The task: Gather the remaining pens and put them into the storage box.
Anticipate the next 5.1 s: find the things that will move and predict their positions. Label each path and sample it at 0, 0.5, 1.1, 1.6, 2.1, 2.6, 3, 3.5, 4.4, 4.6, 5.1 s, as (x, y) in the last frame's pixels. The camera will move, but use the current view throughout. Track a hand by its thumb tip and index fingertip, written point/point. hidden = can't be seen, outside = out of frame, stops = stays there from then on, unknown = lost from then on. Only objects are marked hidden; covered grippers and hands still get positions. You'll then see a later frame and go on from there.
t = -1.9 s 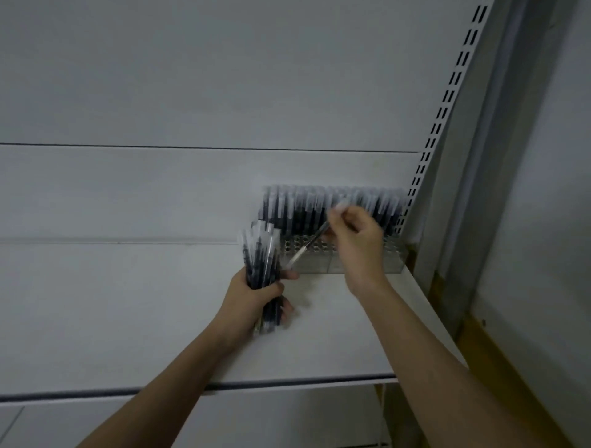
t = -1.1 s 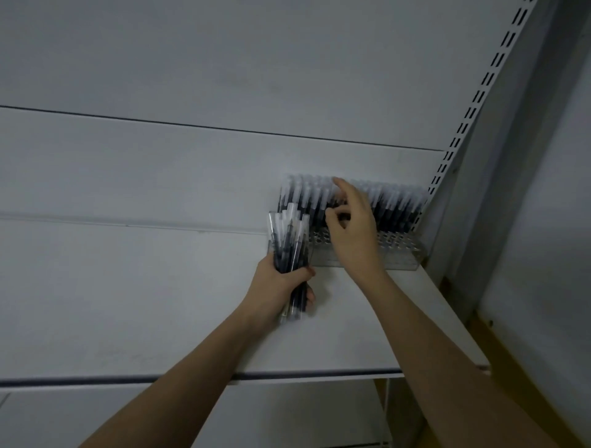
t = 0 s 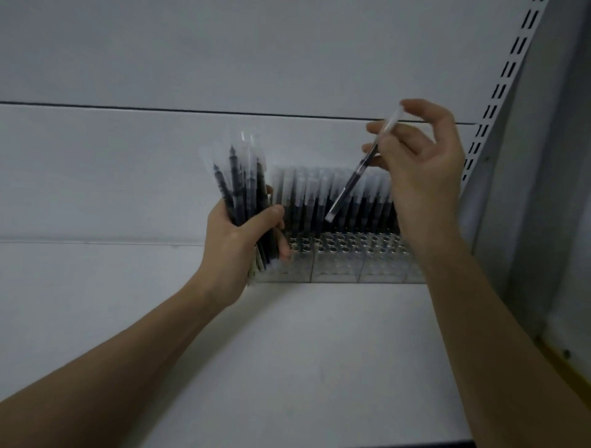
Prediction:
bunch of black pens: (246, 201) (236, 202) (249, 206) (276, 220) (283, 225) (278, 224) (279, 225) (284, 226) (314, 219) (326, 229) (307, 220)
black pen with clear cap: (364, 164) (346, 189) (332, 210) hidden hidden hidden hidden hidden hidden hidden hidden
black pen with clear cap: hidden hidden hidden hidden (313, 217) (349, 175) (357, 187) (343, 210) hidden hidden hidden
black pen with clear cap: hidden hidden hidden hidden hidden hidden hidden hidden (347, 209) (363, 208) (390, 173)
left hand: (277, 208)/(273, 209) (266, 203)/(258, 193) (281, 210)/(277, 212) (307, 233)/(300, 227) (315, 234)/(309, 230) (310, 231)/(304, 227) (308, 233)/(299, 230) (312, 234)/(303, 229) (339, 219)/(345, 213) (352, 234)/(354, 220) (330, 219)/(332, 223)
right hand: (381, 138)/(397, 110) (351, 166)/(359, 142) (337, 191)/(339, 183) (339, 165)/(337, 157) (323, 177)/(336, 164) (366, 149)/(384, 118) (359, 165)/(372, 135) (342, 186)/(345, 177) (349, 177)/(346, 171) (363, 166)/(376, 167) (408, 144)/(416, 128)

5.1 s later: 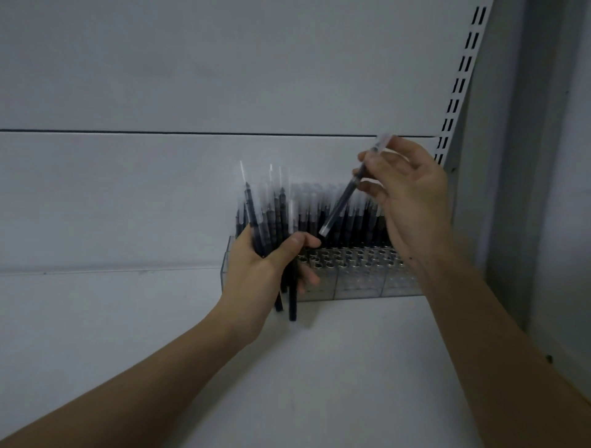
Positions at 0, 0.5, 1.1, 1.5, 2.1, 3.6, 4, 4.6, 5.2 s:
bunch of black pens: (273, 236) (268, 236) (281, 241) (285, 241) (288, 242) (278, 237) (285, 240) (285, 240) (291, 242)
black pen with clear cap: (354, 185) (338, 202) (330, 225) hidden hidden hidden hidden hidden hidden
black pen with clear cap: hidden hidden hidden hidden (319, 232) (343, 225) (339, 226) (340, 228) hidden
left hand: (296, 234)/(299, 237) (290, 230)/(293, 236) (304, 239)/(305, 239) (309, 237)/(310, 235) (315, 243)/(315, 235) (302, 237)/(305, 231) (308, 241)/(311, 232) (311, 243)/(313, 234) (319, 245)/(322, 239)
right hand: (367, 156)/(374, 141) (338, 180)/(353, 160) (321, 226)/(336, 214) (322, 189)/(326, 192) (325, 191)/(327, 184) (344, 205)/(349, 199) (341, 205)/(343, 198) (341, 201)/(347, 205) (317, 197)/(318, 181)

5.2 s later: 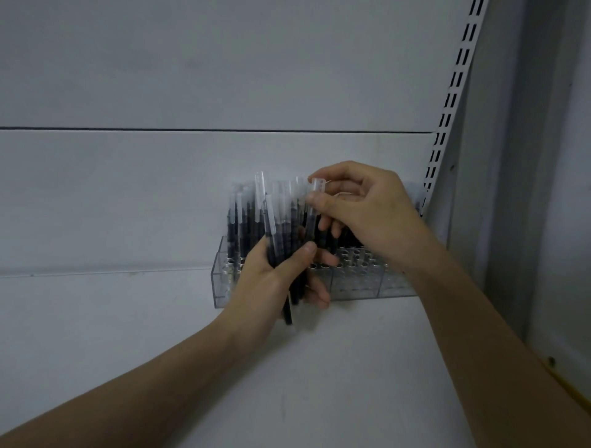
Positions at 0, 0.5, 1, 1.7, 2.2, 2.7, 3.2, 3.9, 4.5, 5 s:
bunch of black pens: (283, 242) (286, 247) (285, 245) (282, 244) (288, 246) (287, 245) (286, 250) (302, 258) (312, 261) (331, 214)
black pen with clear cap: (310, 231) (337, 195) (359, 199) (355, 209) (349, 221) hidden hidden hidden hidden hidden
black pen with clear cap: hidden hidden hidden hidden hidden (309, 236) (323, 216) (370, 200) (360, 217) hidden
left hand: (312, 245)/(315, 238) (313, 250)/(315, 244) (311, 245)/(314, 241) (308, 243)/(312, 236) (314, 247)/(317, 240) (315, 245)/(320, 236) (316, 248)/(318, 240) (332, 264)/(332, 273) (340, 262)/(324, 277) (350, 210)/(353, 223)
right hand: (309, 195)/(311, 179) (352, 159)/(357, 139) (364, 166)/(374, 146) (356, 183)/(366, 166) (351, 189)/(353, 183) (309, 205)/(310, 187) (338, 181)/(329, 161) (379, 167)/(384, 152) (363, 194)/(367, 183) (355, 204)/(360, 196)

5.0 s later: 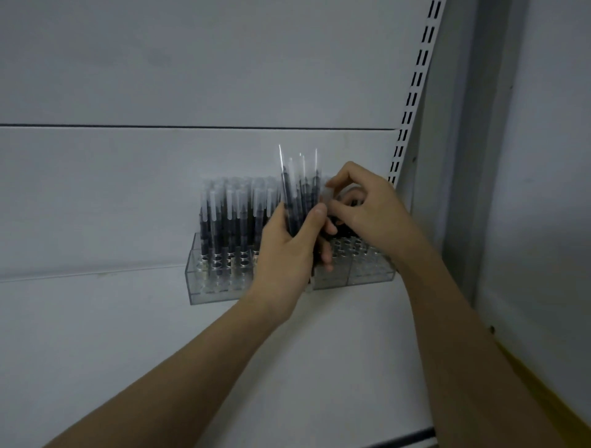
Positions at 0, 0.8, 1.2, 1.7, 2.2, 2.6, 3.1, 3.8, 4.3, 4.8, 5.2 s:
bunch of black pens: (302, 211) (315, 229) (299, 225) (284, 216) (285, 215) (300, 222) (330, 244) (324, 241) (313, 232) (315, 233) (342, 254)
black pen with clear cap: hidden (337, 211) (352, 188) (355, 191) (345, 209) hidden hidden hidden hidden hidden hidden
black pen with clear cap: hidden hidden hidden hidden hidden hidden (344, 246) (372, 225) (371, 191) (353, 214) hidden
left hand: (320, 207)/(322, 218) (337, 226)/(340, 221) (317, 219)/(323, 215) (299, 210)/(307, 207) (300, 209)/(308, 206) (319, 216)/(319, 223) (346, 237)/(359, 236) (344, 239)/(354, 236) (331, 220)/(331, 239) (328, 226)/(335, 224) (354, 246)/(367, 249)
right hand: (324, 199)/(329, 192) (337, 167)/(345, 160) (371, 152)/(376, 133) (364, 164)/(367, 145) (349, 184)/(349, 180) (356, 173)/(351, 167) (361, 218)/(362, 195) (387, 201)/(395, 174) (379, 165)/(386, 137) (354, 210)/(353, 185) (387, 232)/(376, 226)

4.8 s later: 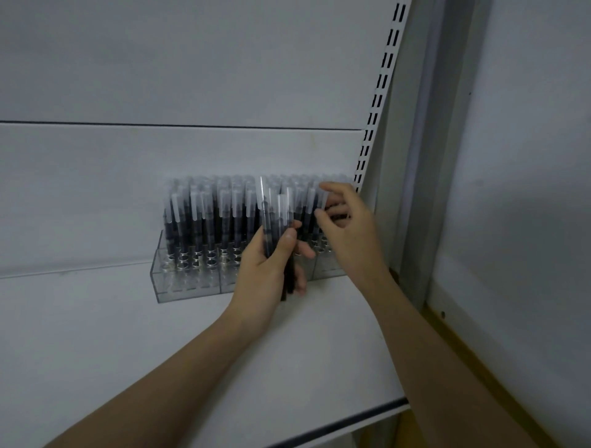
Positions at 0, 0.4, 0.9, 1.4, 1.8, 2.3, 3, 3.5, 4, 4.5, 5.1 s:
bunch of black pens: (279, 236) (305, 255) (310, 263) (311, 263) (306, 248) (278, 236) (288, 243) (312, 266) (313, 264) (309, 259) (293, 236)
black pen with clear cap: hidden (314, 258) (330, 267) (335, 261) (347, 224) (341, 201) hidden hidden hidden hidden hidden
black pen with clear cap: hidden hidden hidden hidden hidden hidden hidden (314, 282) (321, 273) (336, 258) (359, 192)
left hand: (291, 229)/(299, 226) (315, 248)/(328, 249) (326, 263)/(336, 263) (326, 266)/(335, 262) (319, 253)/(326, 250) (286, 231)/(299, 230) (299, 237)/(312, 236) (328, 268)/(329, 286) (328, 268)/(337, 272) (325, 263)/(334, 264) (298, 233)/(309, 248)
right hand: (318, 210)/(318, 186) (347, 233)/(337, 228) (343, 239)/(342, 238) (351, 234)/(348, 233) (363, 205)/(359, 198) (352, 174)/(353, 164) (345, 223)/(343, 217) (330, 248)/(320, 250) (337, 245)/(325, 243) (357, 230)/(347, 228) (378, 163)/(375, 152)

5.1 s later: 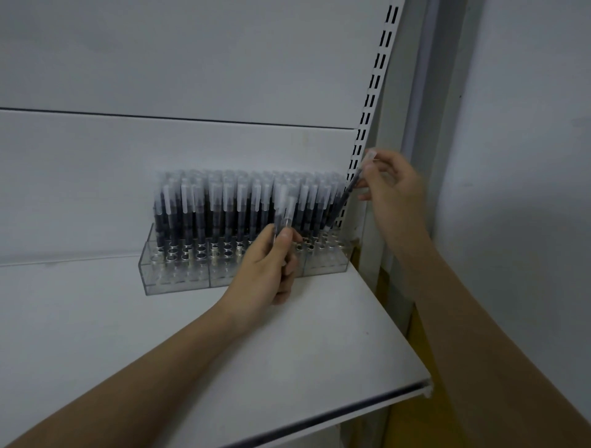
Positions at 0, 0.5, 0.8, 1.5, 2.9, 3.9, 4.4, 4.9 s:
bunch of black pens: (283, 231) (281, 229) (299, 237) hidden hidden hidden hidden hidden
black pen with clear cap: (350, 189) (331, 214) hidden hidden hidden hidden hidden hidden
black pen with clear cap: hidden hidden hidden (305, 252) (298, 238) (156, 203) (163, 217) (153, 227)
left hand: (287, 228)/(298, 244) (285, 228)/(296, 239) (302, 242)/(316, 251) (312, 260)/(324, 266) (299, 241)/(312, 259) (115, 321)/(110, 291) (116, 322)/(108, 295) (107, 324)/(103, 300)
right hand: (369, 162)/(365, 151) (335, 199)/(332, 192) (344, 217)/(341, 211) (335, 244)/(329, 235) (330, 219)/(330, 211) (140, 165)/(159, 167) (147, 181)/(155, 180) (151, 209)/(151, 207)

